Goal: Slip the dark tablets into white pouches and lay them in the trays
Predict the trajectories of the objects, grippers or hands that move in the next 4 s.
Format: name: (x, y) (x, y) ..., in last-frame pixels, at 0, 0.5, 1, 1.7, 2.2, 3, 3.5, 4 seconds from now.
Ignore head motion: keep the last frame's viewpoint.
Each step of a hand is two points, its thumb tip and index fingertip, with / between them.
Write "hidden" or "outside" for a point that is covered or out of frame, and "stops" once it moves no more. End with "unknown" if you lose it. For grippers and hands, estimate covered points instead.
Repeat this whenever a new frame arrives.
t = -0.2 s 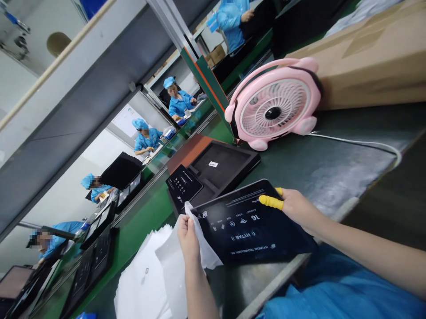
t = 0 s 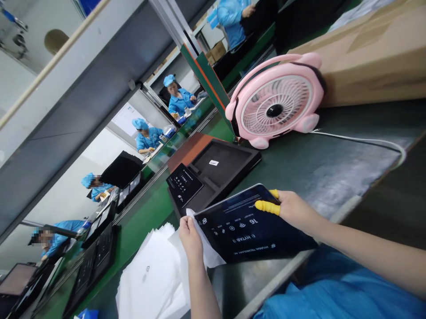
dark tablet with printed screen film: (252, 227) (245, 216) (238, 228) (221, 211) (219, 214) (222, 215) (222, 216) (225, 217)
white translucent pouch: (193, 248) (195, 227) (202, 238) (220, 218) (220, 214) (222, 217) (220, 218) (225, 219)
left hand: (191, 215)/(195, 223) (213, 242)/(216, 250) (232, 224)/(233, 232) (206, 211)/(195, 198) (196, 211)/(193, 208) (183, 215)/(182, 210) (165, 221)/(163, 213) (182, 225)/(184, 225)
right hand: (253, 209)/(255, 205) (265, 198)/(258, 195) (251, 209)/(246, 208) (219, 203)/(224, 203) (230, 187)/(233, 181) (233, 207)/(220, 193) (228, 202)/(224, 196) (226, 201)/(224, 196)

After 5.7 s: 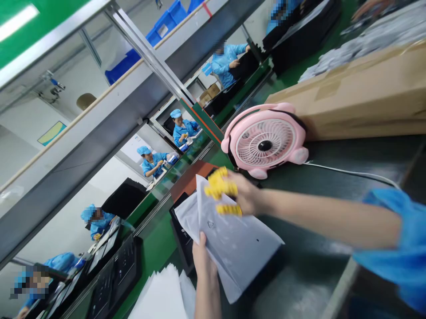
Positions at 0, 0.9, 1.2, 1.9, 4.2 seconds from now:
dark tablet with printed screen film: (233, 244) (226, 194) (226, 194) (226, 195) hidden
white translucent pouch: (228, 237) (224, 195) stops
left hand: (201, 228)/(201, 225) (199, 185)/(197, 185) (201, 185)/(200, 182) (193, 184)/(193, 184) (154, 307)/(159, 307)

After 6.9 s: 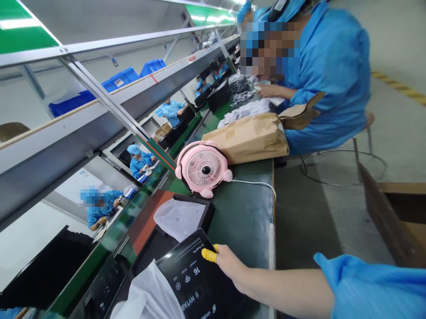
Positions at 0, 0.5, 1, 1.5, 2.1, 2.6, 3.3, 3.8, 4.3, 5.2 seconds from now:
white translucent pouch: (180, 218) (180, 218) (180, 218) (180, 218) (180, 218) (180, 218) (180, 218) (183, 214) (171, 205) (160, 198)
dark tablet with printed screen film: (196, 284) (195, 267) (184, 292) outside (188, 314) (176, 287) (167, 266) hidden hidden hidden
white translucent pouch: hidden hidden hidden outside (187, 316) (175, 289) (166, 268) (156, 248) (150, 235) (142, 222)
black two-slot tray: (170, 237) (170, 237) (170, 237) (170, 237) (170, 237) (170, 237) (170, 237) (175, 233) (164, 221) (154, 211)
right hand: (210, 264)/(208, 260) (197, 287)/(201, 289) unknown

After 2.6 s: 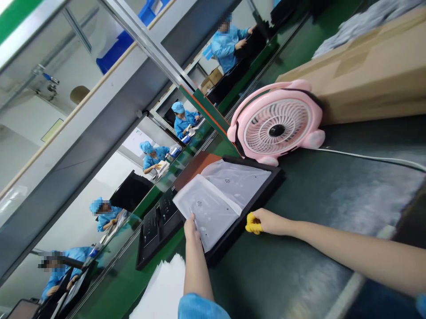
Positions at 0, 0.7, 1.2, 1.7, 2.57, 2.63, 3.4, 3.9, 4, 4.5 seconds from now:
white translucent pouch: (238, 180) (238, 180) (228, 175) (214, 166) (203, 160) stops
dark tablet with printed screen film: (218, 239) (209, 219) hidden hidden hidden hidden hidden hidden hidden hidden
white translucent pouch: (215, 238) (207, 218) (199, 202) (193, 190) (186, 178) (186, 179) stops
black two-slot tray: (228, 202) (228, 202) (218, 194) (206, 181) (197, 172) stops
black two-slot tray: (158, 226) (158, 226) (158, 226) (158, 226) (158, 226) (158, 226) (168, 236) (199, 245) (204, 244) (222, 221)
dark tablet with printed screen film: (167, 208) (167, 208) (167, 208) (167, 208) (167, 208) (167, 208) (173, 216) (203, 214) (209, 211) (223, 194)
dark tablet with printed screen film: (150, 228) (150, 228) (150, 228) (150, 228) (150, 228) (150, 228) (158, 237) (174, 241) (177, 239) (193, 227)
right hand: (247, 231)/(254, 233) (243, 229)/(252, 234) (221, 213)/(227, 220) (219, 213)/(222, 217) (221, 215)/(227, 220) (221, 215)/(227, 220) (213, 225)/(210, 225) unknown

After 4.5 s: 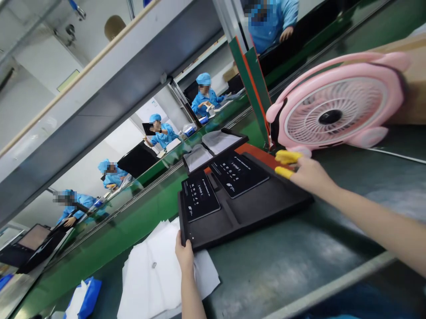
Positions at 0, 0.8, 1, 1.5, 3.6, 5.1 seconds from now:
black two-slot tray: (236, 195) (244, 182) stops
dark tablet with printed screen film: (240, 173) (239, 168) (239, 168) (239, 168) (245, 160) (283, 235)
dark tablet with printed screen film: (200, 197) (206, 185) stops
white translucent pouch: hidden (163, 265) (162, 264) (164, 264) (228, 247) (225, 254)
left hand: (185, 241)/(180, 231) (176, 251)/(178, 253) (176, 250)/(174, 252) (160, 247)/(166, 250) (260, 251)/(257, 244) (202, 222)/(200, 230)
right hand: (271, 173)/(271, 161) (228, 246)/(238, 253) (225, 242)/(236, 249) (229, 242)/(241, 249) (215, 124)/(228, 133) (317, 238)/(322, 246)

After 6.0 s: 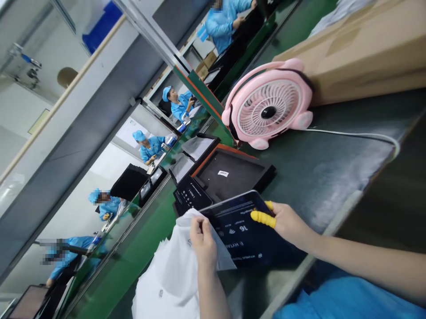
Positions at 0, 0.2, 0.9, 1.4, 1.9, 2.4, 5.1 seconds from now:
dark tablet with printed screen film: (250, 232) (248, 229) (236, 231) (229, 229) (229, 229) (234, 226) hidden
white translucent pouch: (200, 248) (196, 248) (229, 233) (224, 228) (227, 229) (234, 224) hidden
left hand: (209, 221)/(212, 230) (226, 227)/(225, 237) (209, 223)/(196, 209) (206, 229)/(203, 227) (210, 234)/(207, 231) (219, 235)/(216, 233) unknown
right hand: (249, 220)/(250, 215) (252, 209)/(252, 208) (234, 221)/(238, 222) (238, 200)/(224, 189) (213, 208)/(190, 183) (186, 192)/(182, 186) unknown

